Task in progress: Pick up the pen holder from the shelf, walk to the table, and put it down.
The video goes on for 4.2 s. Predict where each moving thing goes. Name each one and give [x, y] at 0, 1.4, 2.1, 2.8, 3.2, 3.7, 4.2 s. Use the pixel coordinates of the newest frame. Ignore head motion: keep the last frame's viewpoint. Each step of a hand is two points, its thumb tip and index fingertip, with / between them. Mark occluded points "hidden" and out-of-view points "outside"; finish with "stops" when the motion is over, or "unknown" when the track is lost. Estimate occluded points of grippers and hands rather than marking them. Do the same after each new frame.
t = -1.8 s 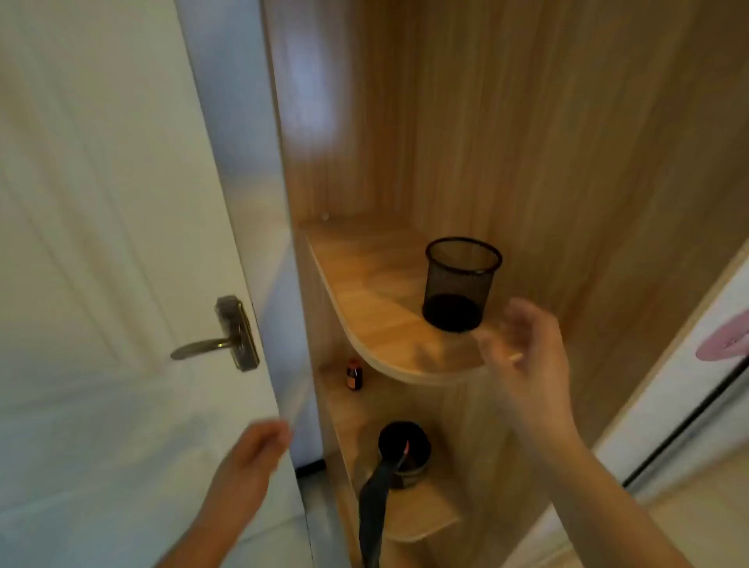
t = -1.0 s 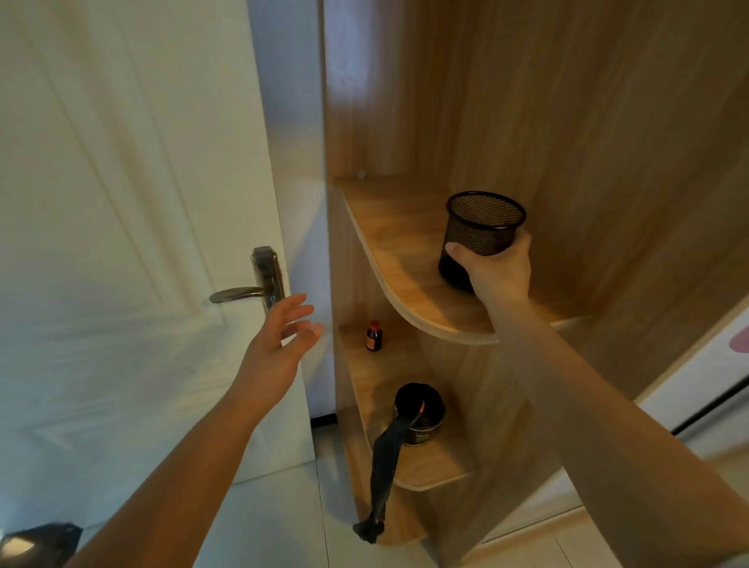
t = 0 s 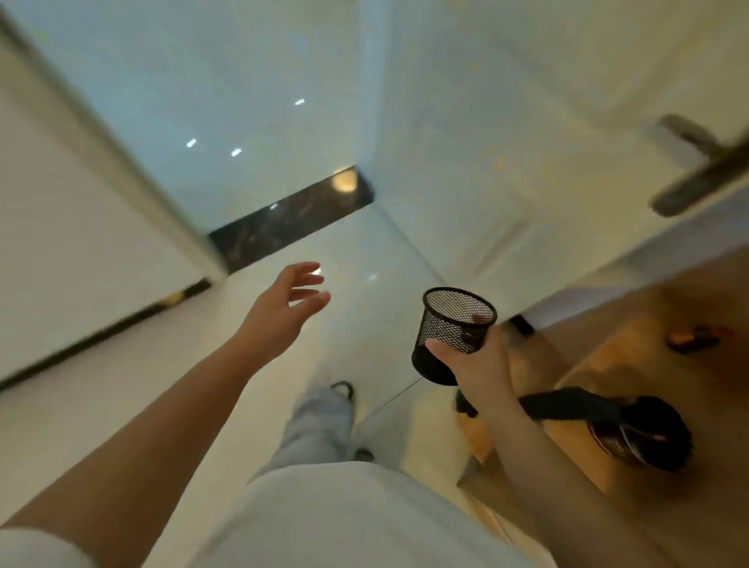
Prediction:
black mesh pen holder: [452, 335] outside outside hidden hidden hidden hidden
left hand: [327, 291]/[321, 264] outside unknown
right hand: [426, 342]/[462, 316] outside unknown

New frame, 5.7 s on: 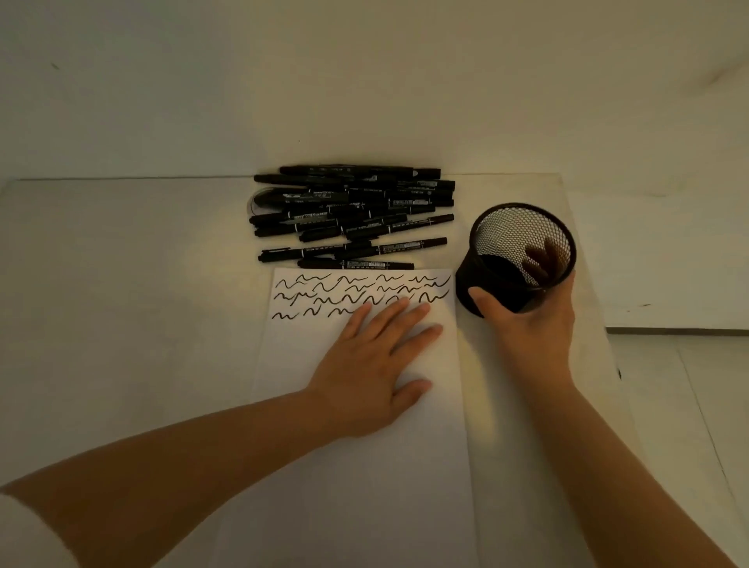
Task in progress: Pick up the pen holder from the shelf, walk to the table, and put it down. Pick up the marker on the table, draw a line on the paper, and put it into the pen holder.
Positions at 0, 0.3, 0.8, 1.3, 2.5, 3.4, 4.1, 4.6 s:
black marker: hidden hidden hidden hidden [300, 189] [392, 379] [387, 420] [428, 307]
left hand: [427, 375]/[438, 317] [426, 373]/[441, 319] [425, 385]/[441, 333] [376, 324]/[387, 296] [261, 191]/[261, 182] [345, 387]/[337, 382] [338, 426]/[307, 460] [315, 312]/[317, 352]
right hand: [471, 290]/[535, 243] [479, 285]/[539, 247] [480, 276]/[542, 243] [489, 292]/[555, 251] [332, 316]/[336, 282] [391, 339]/[362, 380] [369, 394]/[358, 419] [395, 294]/[387, 294]

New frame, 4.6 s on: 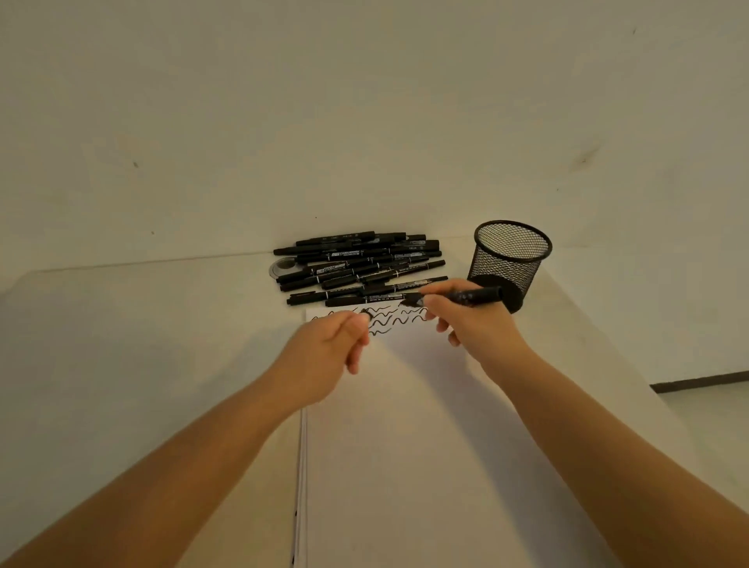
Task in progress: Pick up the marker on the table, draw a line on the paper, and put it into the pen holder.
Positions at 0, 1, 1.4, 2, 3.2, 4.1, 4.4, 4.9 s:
black marker: [454, 299] [457, 303] [459, 302] [441, 320] [449, 342] [392, 331] [426, 268] [499, 232]
black marker cap: [364, 316] [380, 335] [380, 338] [382, 344] hidden hidden hidden hidden
left hand: [363, 311]/[368, 347] [379, 333]/[382, 362] [385, 341]/[388, 355] [391, 346]/[396, 357] [403, 357]/[404, 391] [384, 321]/[380, 331] [403, 264]/[389, 261] [324, 236]/[335, 229]
right hand: [424, 295]/[419, 294] [433, 296]/[436, 305] [447, 284]/[437, 295] [423, 304]/[418, 320] [416, 324]/[427, 349] [397, 335]/[395, 319] [434, 282]/[435, 264] [491, 230]/[503, 225]

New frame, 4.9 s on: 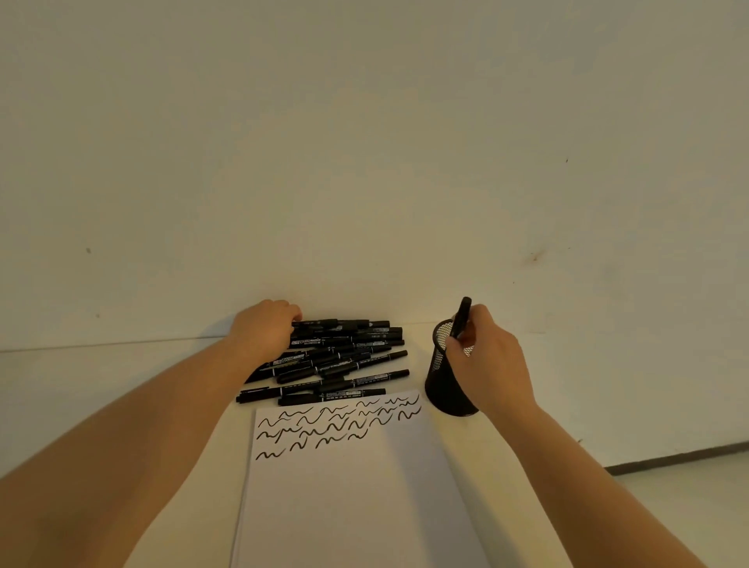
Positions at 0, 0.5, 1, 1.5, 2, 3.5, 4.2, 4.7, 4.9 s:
black marker: [458, 330] [452, 348] [456, 360] stops
black marker: [307, 323] [327, 322] [304, 316] [371, 385] [393, 469] [538, 428] [421, 407] [425, 406] [435, 399]
black marker cap: hidden hidden hidden hidden hidden [291, 501] [330, 466] stops
left hand: [285, 323]/[298, 314] [304, 328]/[301, 319] [298, 314]/[295, 312] [357, 394]/[363, 389] [360, 481]/[366, 460] [305, 480]/[290, 532] [342, 462]/[323, 486] stops
right hand: [447, 332]/[458, 330] [440, 337]/[450, 336] [440, 339]/[445, 316] [386, 386]/[383, 374] [420, 432]/[402, 444] [505, 396]/[512, 422] [405, 400]/[403, 411] [410, 400]/[410, 409] [415, 390]/[415, 393]

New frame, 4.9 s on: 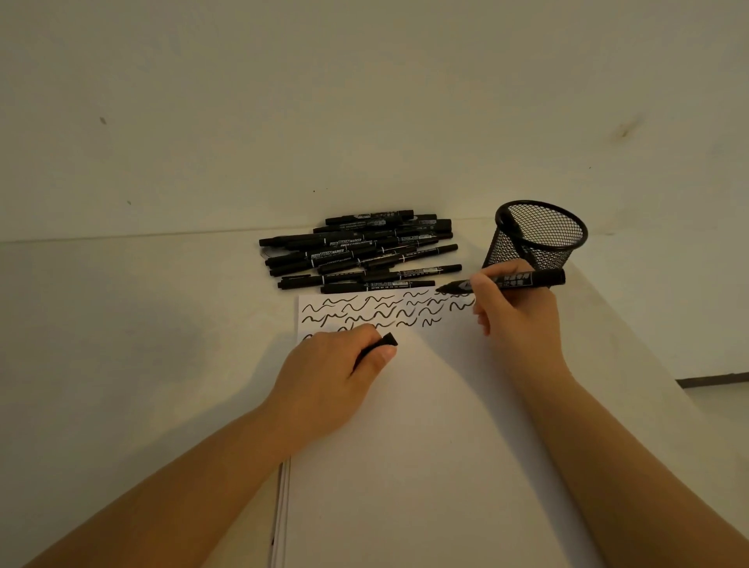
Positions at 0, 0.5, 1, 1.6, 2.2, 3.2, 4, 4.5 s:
black marker: [501, 282] [465, 307] [453, 321] [461, 332] [483, 339] [411, 304] [527, 190] [518, 224]
black marker: [303, 240] [303, 240] [303, 240] [303, 240] [303, 240] [303, 240] [320, 239] [319, 239]
left hand: [392, 345]/[376, 368] [391, 343]/[385, 358] [391, 340]/[386, 346] [416, 348]/[399, 372] [419, 347]/[406, 398] [416, 297]/[389, 304] [286, 232]/[292, 223] [286, 237]/[286, 232]
right hand: [475, 275]/[475, 277] [460, 286]/[447, 303] [440, 299]/[435, 320] [446, 306]/[438, 341] [455, 322]/[453, 353] [409, 325]/[414, 303] [520, 188]/[524, 173] [514, 217]/[518, 214]

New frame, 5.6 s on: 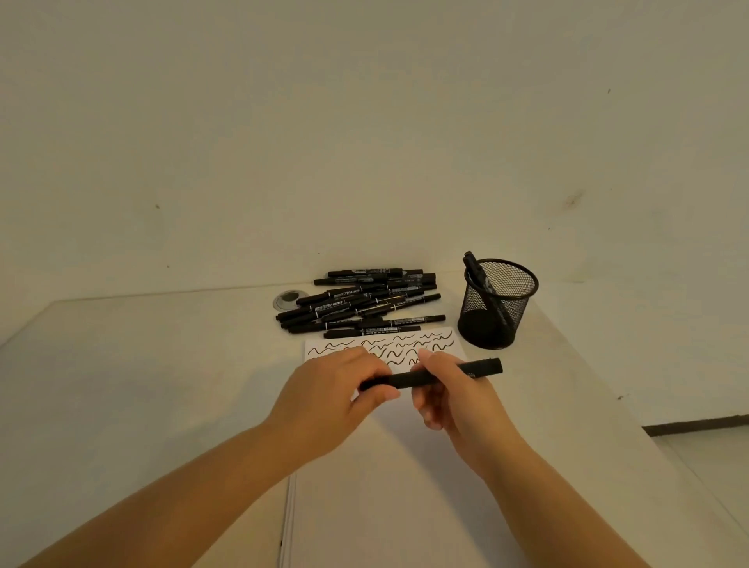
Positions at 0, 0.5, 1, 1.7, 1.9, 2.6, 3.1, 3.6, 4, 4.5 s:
black marker: [428, 376] [455, 397] [564, 368] [474, 339] [474, 327] [473, 331] [478, 330] [455, 350] [450, 361] [465, 361]
black marker cap: hidden hidden [341, 372] [415, 389] [415, 391] [416, 393] [411, 378] [407, 377] hidden hidden
left hand: [402, 390]/[394, 387] [420, 400]/[398, 413] [349, 361]/[343, 382] [424, 386]/[414, 397] [424, 390]/[412, 401] [424, 392]/[410, 404] [415, 381]/[411, 398] [413, 378]/[412, 395] [415, 377]/[414, 395] [416, 369]/[404, 402]
right hand: [416, 352]/[407, 377] [444, 378]/[439, 399] [532, 346]/[536, 365] [449, 334]/[448, 327] [453, 323]/[451, 327] [453, 331]/[453, 336] [462, 320]/[456, 330] [443, 334]/[437, 351] [433, 340]/[432, 365] [447, 345]/[443, 373]

